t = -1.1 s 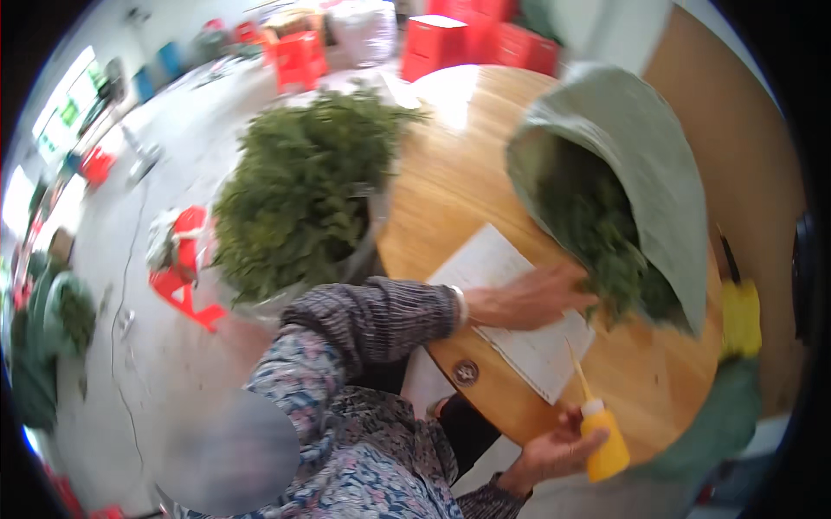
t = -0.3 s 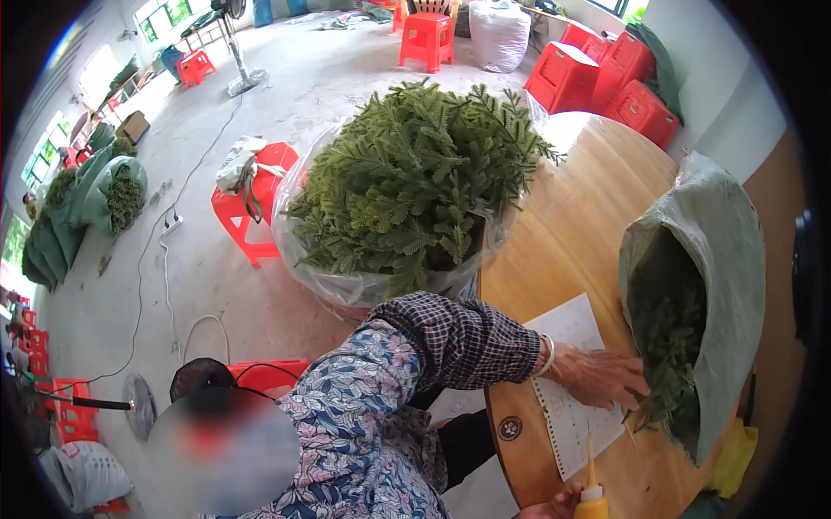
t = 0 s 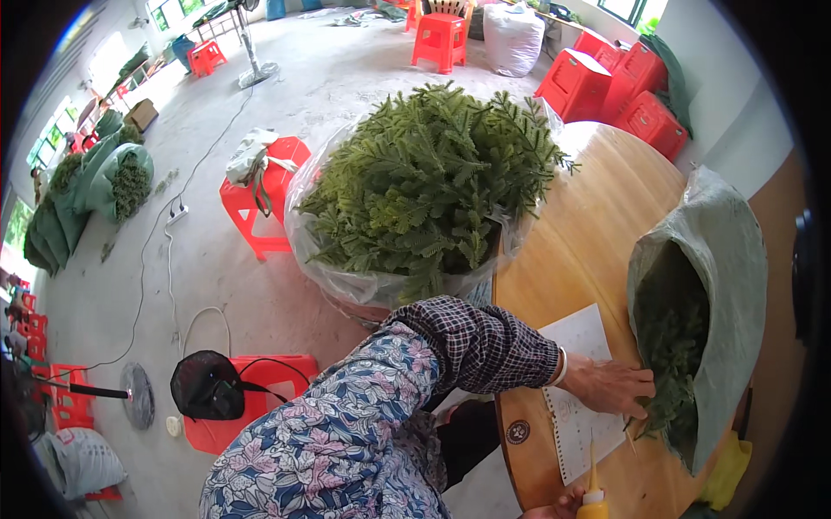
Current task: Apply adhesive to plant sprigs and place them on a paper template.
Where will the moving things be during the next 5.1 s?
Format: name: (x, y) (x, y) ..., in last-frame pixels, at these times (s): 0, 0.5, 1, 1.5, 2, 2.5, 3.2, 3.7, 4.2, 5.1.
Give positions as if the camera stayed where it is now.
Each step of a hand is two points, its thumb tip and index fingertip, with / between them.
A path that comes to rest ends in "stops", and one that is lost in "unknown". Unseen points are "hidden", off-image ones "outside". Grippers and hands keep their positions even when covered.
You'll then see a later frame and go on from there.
yellow glue squeeze bottle: (593, 509) outside outside outside outside outside outside outside outside outside
green fir sprig: hidden hidden (645, 376) (589, 382) (593, 396) (582, 400) (576, 410) (573, 392) (589, 412) (586, 389)
left hand: (622, 411)/(632, 412) (637, 399)/(645, 396) (639, 366)/(639, 353) (585, 363)/(596, 343) (592, 378)/(599, 359) (562, 406)/(563, 377) (564, 382)/(567, 382) (595, 358)/(597, 370) (588, 410)/(594, 399) (545, 399)/(564, 396)
right hand: (585, 497)/(572, 500) outside/(606, 499) outside/(606, 510) outside/(609, 512) outside outside outside outside/(601, 514) outside/(602, 517) outside/(612, 504)

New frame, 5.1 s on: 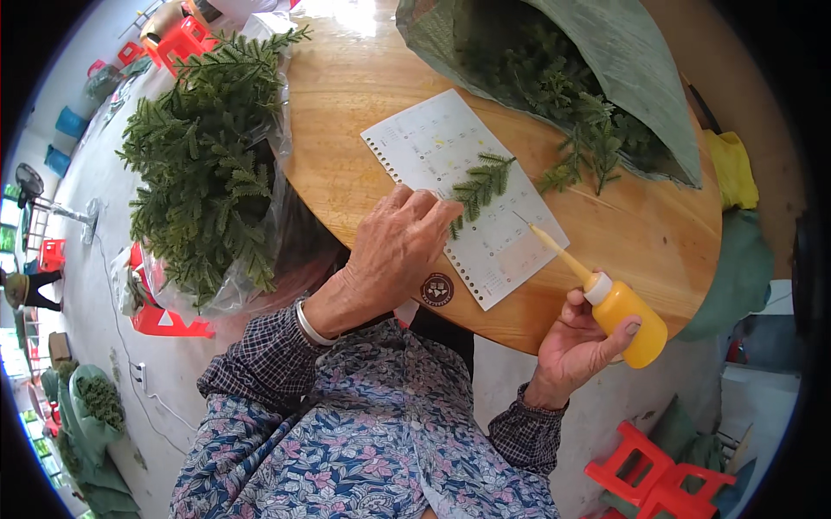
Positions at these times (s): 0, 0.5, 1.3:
yellow glue squeeze bottle: (627, 320) (602, 305) (632, 268)
left hand: (445, 230)/(460, 211) (423, 191)/(441, 172) (423, 252)/(441, 224)
right hand: (641, 323)/(624, 282) (626, 307)/(590, 263) (646, 269)/(615, 228)

